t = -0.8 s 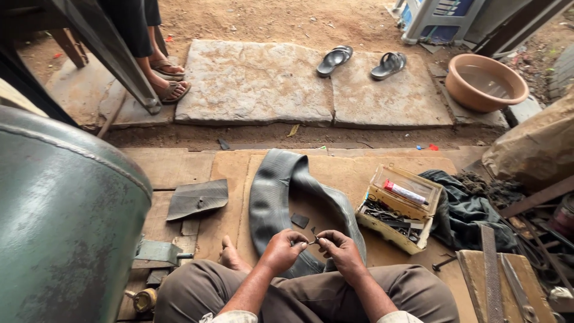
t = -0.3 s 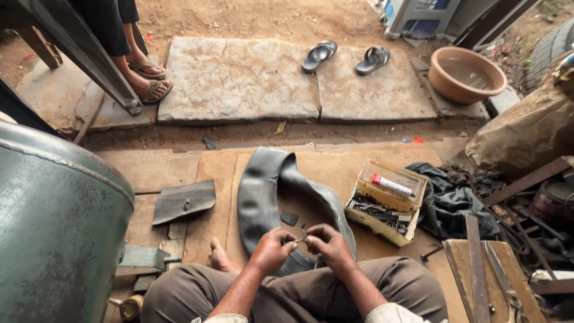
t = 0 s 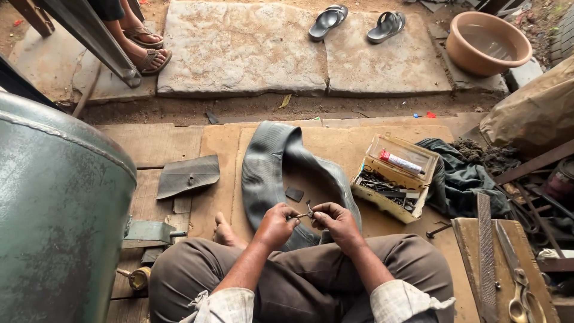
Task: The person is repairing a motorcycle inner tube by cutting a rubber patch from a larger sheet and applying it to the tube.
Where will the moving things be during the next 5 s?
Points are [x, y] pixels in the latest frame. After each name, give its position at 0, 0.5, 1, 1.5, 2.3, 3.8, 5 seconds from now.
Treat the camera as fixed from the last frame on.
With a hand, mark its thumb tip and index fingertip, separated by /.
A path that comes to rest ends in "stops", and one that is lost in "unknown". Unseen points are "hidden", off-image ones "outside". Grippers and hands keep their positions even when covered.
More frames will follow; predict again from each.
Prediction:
right hand: [317, 214]/[314, 211] [315, 211]/[315, 215] [312, 215]/[314, 214] [308, 226]/[309, 202] [317, 204]/[315, 220] [315, 207]/[316, 221] [310, 219]/[314, 213]

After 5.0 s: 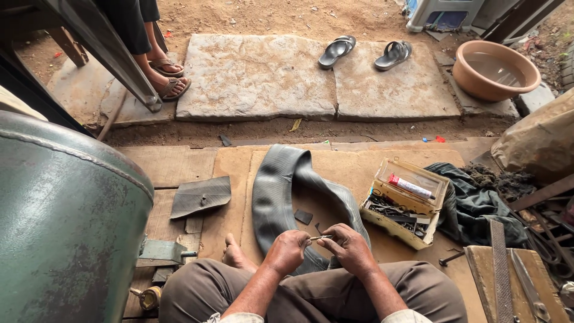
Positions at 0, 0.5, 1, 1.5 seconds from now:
left hand: [309, 240]/[307, 243] [310, 241]/[309, 245] [311, 242]/[310, 241] [275, 205]/[258, 204]
right hand: [319, 242]/[324, 236] [323, 233]/[329, 248] [318, 241]/[317, 243] [327, 237]/[326, 235]

